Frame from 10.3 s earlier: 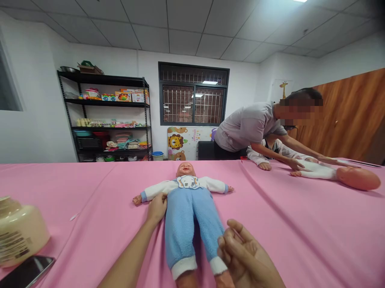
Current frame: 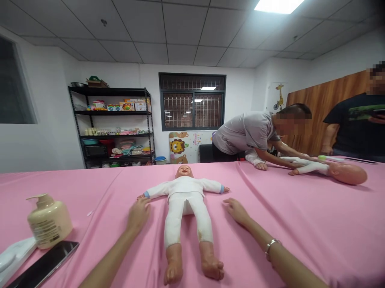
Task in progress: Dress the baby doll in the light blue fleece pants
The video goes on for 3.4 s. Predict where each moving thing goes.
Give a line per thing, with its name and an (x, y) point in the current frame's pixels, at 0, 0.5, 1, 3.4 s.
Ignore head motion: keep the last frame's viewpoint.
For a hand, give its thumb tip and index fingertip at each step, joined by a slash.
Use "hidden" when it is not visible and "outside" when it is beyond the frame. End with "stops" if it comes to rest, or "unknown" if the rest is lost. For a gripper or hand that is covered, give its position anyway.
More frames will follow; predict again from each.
left hand: (149, 203)/(151, 200) (168, 198)/(170, 199) (179, 200)/(175, 200) unknown

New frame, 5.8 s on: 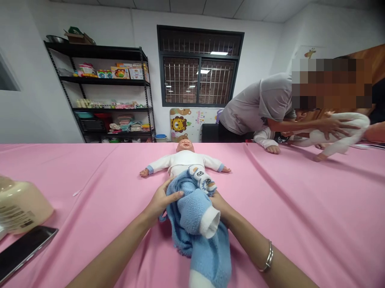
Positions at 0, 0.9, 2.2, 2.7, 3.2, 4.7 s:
light blue fleece pants: (197, 220) (189, 221) (192, 225) (192, 218) (187, 223) (191, 196)
left hand: (184, 191)/(182, 176) (175, 181)/(174, 181) (178, 184)/(182, 183) (177, 183)/(180, 189) (165, 184)/(160, 177) (171, 181)/(165, 170)
right hand: (195, 195)/(194, 185) (195, 212)/(187, 195) (195, 207)/(183, 193) (197, 201)/(187, 190) (198, 203)/(193, 201) (218, 168)/(209, 169)

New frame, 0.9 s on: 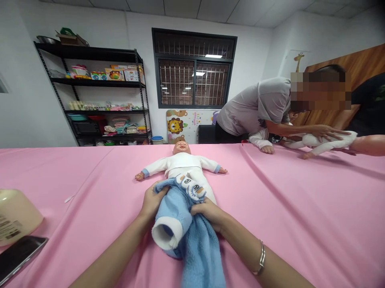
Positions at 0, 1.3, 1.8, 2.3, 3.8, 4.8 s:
light blue fleece pants: (186, 224) (190, 227) (189, 221) (185, 226) (188, 198) (192, 208)
left hand: (171, 184)/(170, 183) (174, 186)/(178, 185) (174, 186)/(176, 192) (161, 187)/(157, 180) (167, 184)/(160, 173) (175, 217)/(181, 220)
right hand: (191, 214)/(183, 197) (191, 210)/(180, 196) (194, 204)/(183, 193) (195, 205)/(189, 203) (214, 169)/(205, 171) unknown

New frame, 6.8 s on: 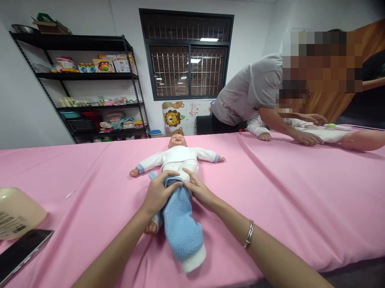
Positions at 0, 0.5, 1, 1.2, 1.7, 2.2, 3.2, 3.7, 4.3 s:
light blue fleece pants: (177, 213) (181, 197) (184, 193) (182, 194) (184, 197) (180, 195) (178, 190) (181, 190) (183, 193)
left hand: (181, 181)/(179, 175) (192, 165)/(191, 163) (186, 181)/(192, 169) (180, 174)/(185, 174) (194, 183)/(192, 176) (184, 175)/(186, 175) (169, 173)/(170, 170) (166, 175)/(164, 175) (167, 173)/(169, 169)
right hand: (184, 180)/(183, 168) (187, 184)/(180, 177) (194, 176)/(184, 173) (195, 171)/(195, 168) (197, 171)/(195, 173) (198, 194)/(189, 180) (194, 177)/(191, 171) (201, 169)/(198, 168) (197, 173)/(193, 172)

